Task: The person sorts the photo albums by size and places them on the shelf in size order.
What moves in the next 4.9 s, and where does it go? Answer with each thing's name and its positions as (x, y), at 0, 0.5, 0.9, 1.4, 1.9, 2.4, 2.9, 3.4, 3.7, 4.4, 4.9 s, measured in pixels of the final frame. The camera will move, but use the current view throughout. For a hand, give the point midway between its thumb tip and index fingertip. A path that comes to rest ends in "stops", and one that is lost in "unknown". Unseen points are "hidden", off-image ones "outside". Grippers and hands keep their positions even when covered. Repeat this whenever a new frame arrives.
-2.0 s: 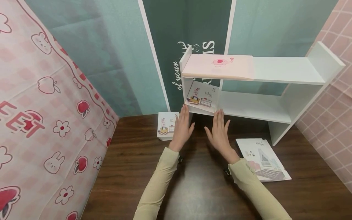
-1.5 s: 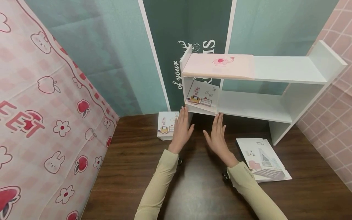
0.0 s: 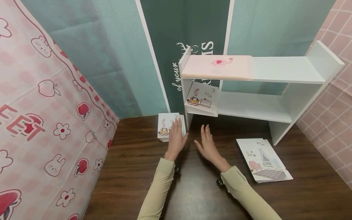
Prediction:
left hand: (187, 127) (185, 130) (181, 131) (177, 133) (175, 134) (171, 134) (169, 133) (166, 133) stops

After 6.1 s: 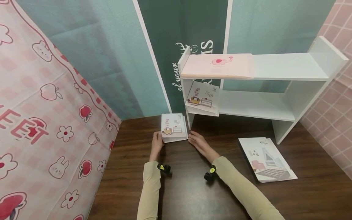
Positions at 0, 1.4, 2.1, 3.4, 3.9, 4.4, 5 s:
left hand: (163, 133) (165, 136) (165, 139) (165, 141) (165, 142) (165, 143) (163, 145)
right hand: (194, 135) (192, 138) (192, 140) (194, 141) stops

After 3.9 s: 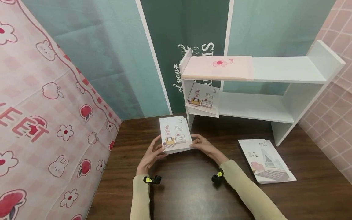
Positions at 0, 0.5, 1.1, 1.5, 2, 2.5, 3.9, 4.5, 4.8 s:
right hand: (194, 142) (195, 143) (195, 143) (195, 143) (194, 143) (194, 142) (196, 141) (199, 140) (201, 140)

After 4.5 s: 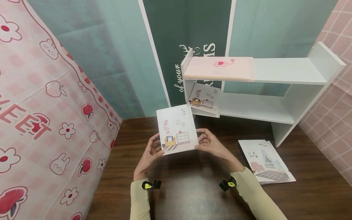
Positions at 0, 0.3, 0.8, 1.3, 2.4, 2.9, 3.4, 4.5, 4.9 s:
stack of white illustrated photo albums: (177, 129) (179, 128) (183, 128) (187, 127) (196, 126) (199, 125) (203, 125) (211, 123) (214, 124)
left hand: (164, 144) (166, 143) (169, 142) (173, 141) (182, 139) (185, 137) (189, 137) (197, 133) (199, 133)
right hand: (199, 140) (202, 140) (205, 140) (209, 139) (219, 139) (223, 139) (227, 139) (235, 138) (238, 139)

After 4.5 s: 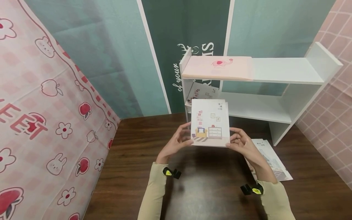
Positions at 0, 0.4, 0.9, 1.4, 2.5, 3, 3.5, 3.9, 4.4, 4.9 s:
stack of white illustrated photo albums: (210, 123) (213, 123) (216, 123) (219, 123) (224, 122) (226, 122) (228, 122) (231, 123) stops
left hand: (195, 133) (198, 132) (201, 132) (203, 132) (208, 129) (211, 128) (213, 128) (215, 128) stops
right hand: (233, 138) (236, 138) (239, 139) (242, 139) (247, 139) (249, 140) (250, 141) (253, 141) stops

